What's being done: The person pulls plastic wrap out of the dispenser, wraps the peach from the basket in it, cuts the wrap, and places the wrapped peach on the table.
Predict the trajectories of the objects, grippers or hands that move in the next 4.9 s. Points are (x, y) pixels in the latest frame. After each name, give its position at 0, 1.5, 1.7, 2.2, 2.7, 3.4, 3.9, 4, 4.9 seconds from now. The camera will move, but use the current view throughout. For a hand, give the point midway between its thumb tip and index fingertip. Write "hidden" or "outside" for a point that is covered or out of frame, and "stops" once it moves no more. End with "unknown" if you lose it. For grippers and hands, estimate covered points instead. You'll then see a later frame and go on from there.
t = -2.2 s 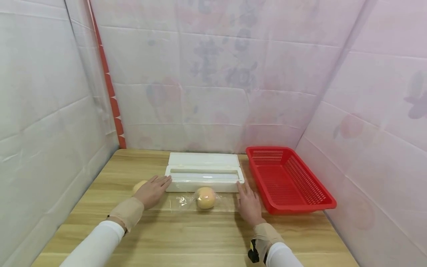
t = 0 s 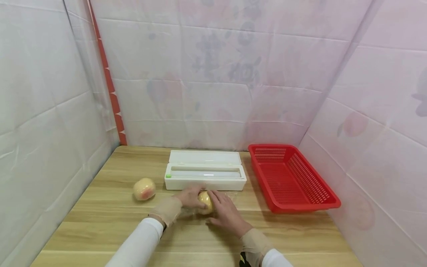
clear plastic wrap sheet: (204, 204) (204, 205) (205, 202) (203, 200) (205, 198) (206, 194) (209, 198) stops
left hand: (212, 201) (214, 196) (215, 193) (214, 192) (215, 190) (211, 188) (217, 191) (218, 191) (215, 189)
right hand: (213, 208) (209, 218) (210, 213) (206, 207) (208, 204) (223, 190) (224, 189) (224, 190) (227, 182)

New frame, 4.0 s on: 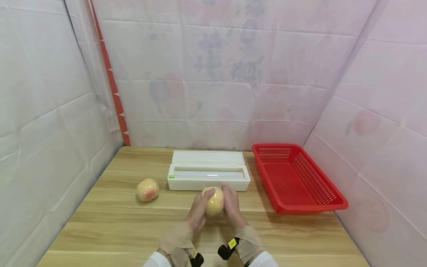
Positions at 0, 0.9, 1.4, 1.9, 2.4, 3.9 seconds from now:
yellow-pink peach: (213, 201) (213, 200) (208, 195) (204, 195) (201, 198) hidden
clear plastic wrap sheet: (213, 201) (213, 200) (208, 195) (204, 195) (201, 198) hidden
left hand: (221, 192) (218, 190) (212, 187) (208, 183) (206, 188) unknown
right hand: (227, 190) (230, 182) (216, 187) (212, 187) (209, 190) unknown

